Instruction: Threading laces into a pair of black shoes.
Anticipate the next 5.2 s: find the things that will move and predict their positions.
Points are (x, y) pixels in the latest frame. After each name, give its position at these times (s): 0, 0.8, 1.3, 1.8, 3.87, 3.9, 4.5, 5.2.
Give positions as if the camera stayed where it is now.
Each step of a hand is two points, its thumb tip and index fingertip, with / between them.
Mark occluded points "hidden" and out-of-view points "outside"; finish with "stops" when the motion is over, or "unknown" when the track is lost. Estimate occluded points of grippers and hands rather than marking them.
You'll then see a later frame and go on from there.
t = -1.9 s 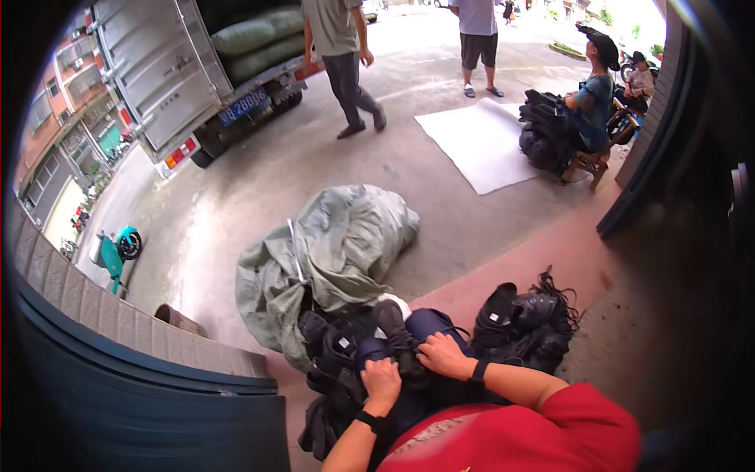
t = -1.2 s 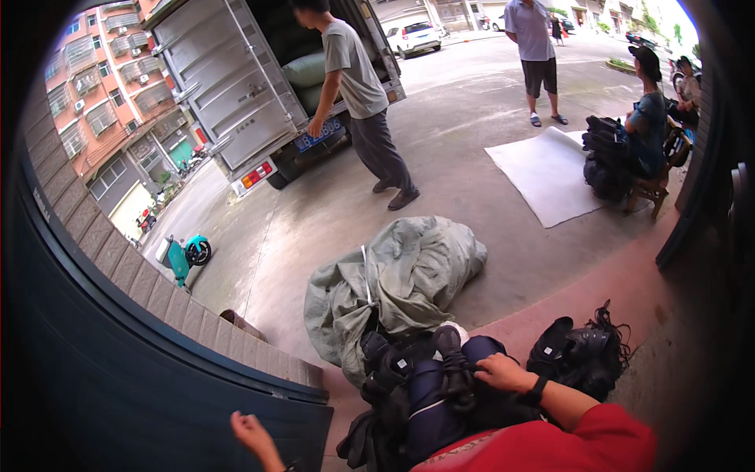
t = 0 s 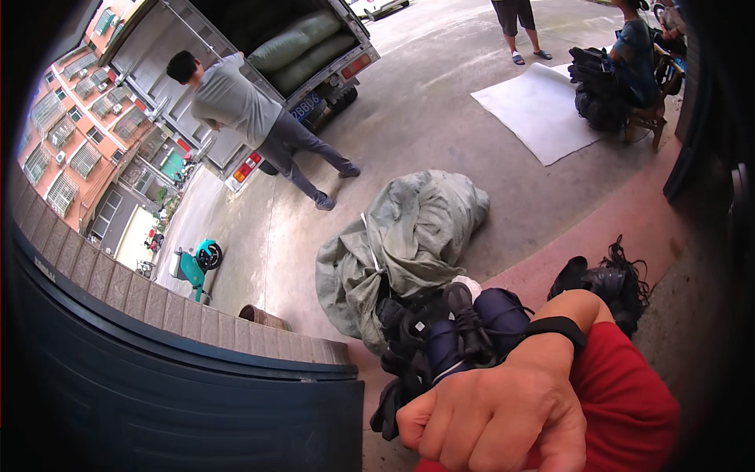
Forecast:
black laced shoe upper: (467, 321) (467, 321) (467, 321) (467, 321) (465, 328) (466, 330) (471, 338) (470, 340)
left hand: outside (266, 404)/(254, 398) (309, 374)/(301, 368) (386, 364)/(380, 355) (462, 325)/(463, 318) (458, 320)/(459, 314) (491, 316)/(490, 302) (470, 301)/(466, 289)
right hand: outside/(538, 440) (536, 456)/(521, 457) (558, 444)/(550, 442) (543, 341)/(546, 331) (481, 336)/(487, 329) (481, 336)/(487, 329) (486, 341)/(491, 334) (480, 339)/(481, 338)

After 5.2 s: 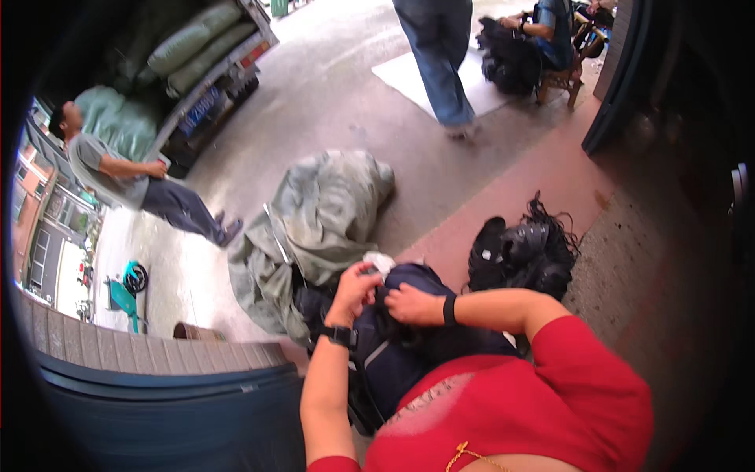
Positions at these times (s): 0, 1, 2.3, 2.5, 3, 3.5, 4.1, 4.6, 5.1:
black laced shoe upper: (389, 316) (384, 300) (383, 300) (388, 299) (396, 319) (385, 301) stops
black shoelace: hidden (375, 302) (371, 303) (371, 275) (364, 291) (376, 311) (382, 307) (382, 300) (382, 299)
left hand: (381, 276)/(375, 264) (366, 311)/(363, 301) (348, 320)/(344, 315) (370, 313)/(367, 310) (406, 308)/(410, 301) (297, 306)/(304, 311) (370, 329)/(369, 328) (379, 318)/(374, 320) (383, 327)/(383, 319)
right hand: (401, 314)/(401, 312) (407, 275)/(404, 279) (378, 284)/(390, 294) (377, 206)/(393, 237) (358, 245)/(378, 261) (421, 302)/(421, 301) (408, 309)/(408, 307) (406, 308)/(414, 304) (412, 307)/(406, 304)

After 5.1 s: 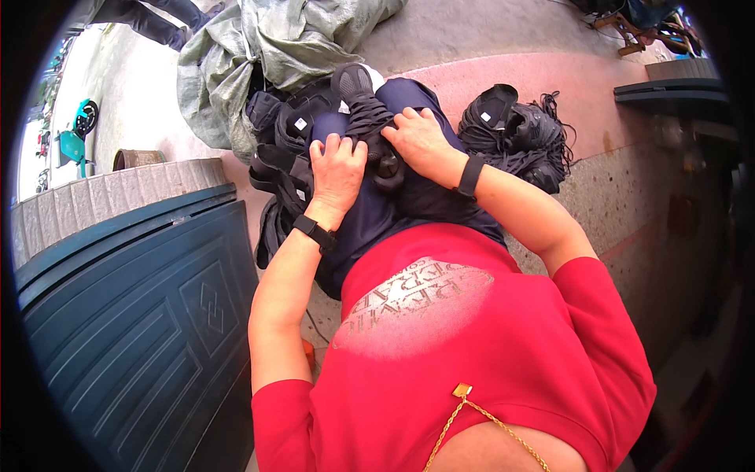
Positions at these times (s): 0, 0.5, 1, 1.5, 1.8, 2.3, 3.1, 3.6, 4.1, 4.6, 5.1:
black laced shoe upper: (368, 122) (375, 142) (356, 131) (356, 131) (356, 131) (356, 131) hidden hidden hidden hidden hidden
stack of unlaced black shoe uppers: (278, 169) (278, 169) (279, 189) (260, 161) (285, 132) (272, 156) (366, 137) (371, 113) (342, 125) (347, 109) (350, 116)
bunch of black shoe uppers with white labels: hidden hidden (295, 247) (284, 197) (278, 166) (249, 182) (223, 200) (266, 223) stops
left hand: (356, 157)/(359, 147) (365, 88)/(366, 89) (240, 185)/(225, 187) (250, 116)/(235, 119) (314, 239)/(286, 236) (176, 166)/(175, 158) (282, 148)/(277, 141) (375, 204)/(359, 167) (345, 178)/(334, 166) (379, 160)/(363, 135) (378, 166)/(358, 131)
right hand: (400, 141)/(394, 136) (365, 83)/(365, 78) (453, 96)/(455, 82) (276, 193)/(291, 165) (313, 145)/(324, 141) (309, 168)/(303, 160) (390, 139)/(374, 132) (392, 87)/(371, 96) (398, 117)/(386, 125) (395, 99)/(369, 109) (400, 91)/(373, 98)

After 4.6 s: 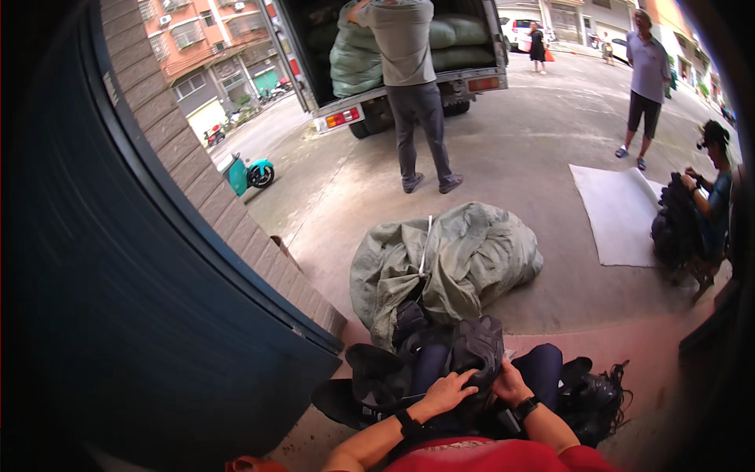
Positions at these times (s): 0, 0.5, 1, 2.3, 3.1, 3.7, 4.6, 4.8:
left hand: (475, 389)/(473, 369) (473, 392)/(472, 365) (467, 397)/(470, 381) (462, 395)/(451, 384) (464, 388)/(480, 368) (448, 378)/(453, 369) (494, 414)/(490, 409) (503, 395)/(500, 394)
right hand: (503, 353)/(483, 354) (509, 349)/(490, 347) (507, 369)/(502, 370) (491, 384)/(498, 375) (491, 387)/(495, 367) (473, 389)/(468, 374) (507, 414)/(508, 407) (509, 401)/(508, 400)

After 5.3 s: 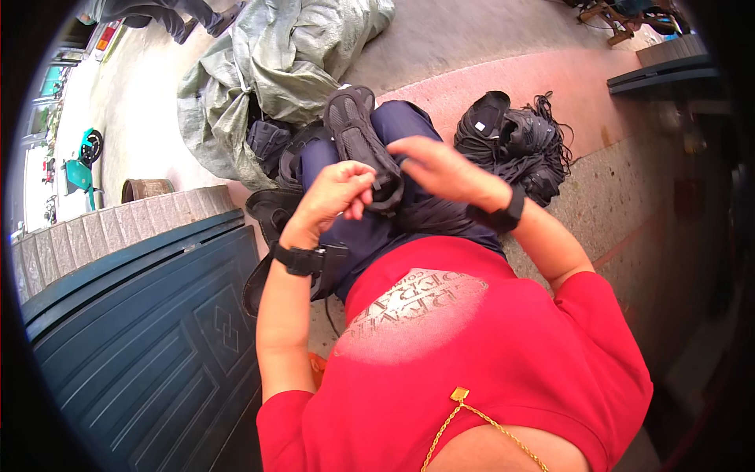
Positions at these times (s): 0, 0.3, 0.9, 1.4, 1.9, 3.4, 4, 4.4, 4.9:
black shoelace: (383, 189) (361, 152) (355, 133) (353, 129) (351, 130) (352, 132) (338, 147) (356, 125) (371, 137)
left hand: (367, 172)/(370, 176) (356, 147)/(356, 154) (349, 143)/(337, 131) (350, 142)/(340, 133) (350, 141)/(339, 131) (126, 265)/(127, 271) (131, 440)/(134, 441) (87, 298)/(78, 284) (353, 142)/(356, 143)
right hand: (406, 159)/(397, 146) (365, 153)/(364, 156) (366, 128)/(370, 129) (364, 125)/(365, 128) (360, 126)/(363, 129) (440, 154)/(440, 145) (663, 135)/(661, 126) (679, 123)/(675, 111) (386, 142)/(384, 146)

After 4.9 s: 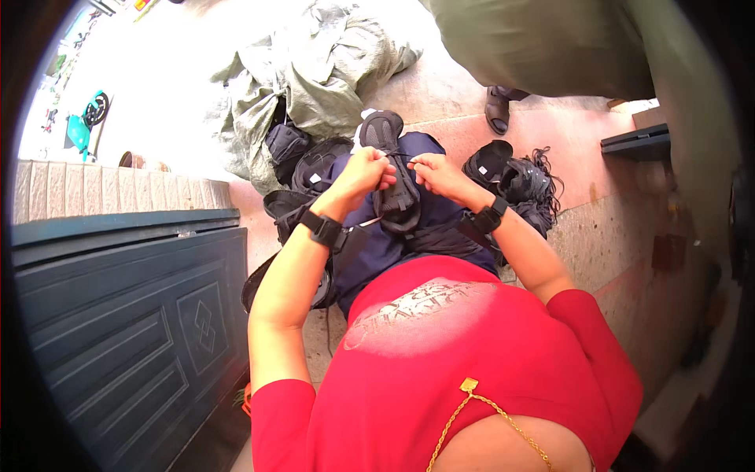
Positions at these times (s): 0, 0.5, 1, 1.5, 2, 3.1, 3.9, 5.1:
stack of unlaced black shoe uppers: (390, 171) (393, 170) (391, 169) (389, 170) (385, 153) (382, 174) (393, 175) (389, 172)
black shoelace: (401, 160) (394, 153) (392, 154) (380, 155) (383, 154) (389, 153) (391, 154) (374, 149)
left hand: (386, 162)/(386, 163) (393, 154)/(393, 155) (387, 157)/(387, 156) (372, 152)/(369, 144) (391, 155)/(386, 158) (343, 186)/(340, 162) (384, 136)/(382, 137) (365, 157)/(360, 158)
right hand: (414, 168)/(410, 171) (407, 154)/(407, 153) (400, 149)/(401, 151) (395, 159)/(402, 152) (405, 160)/(402, 159) (566, 148)/(560, 143) (413, 198)/(427, 206) (377, 147)/(386, 148)

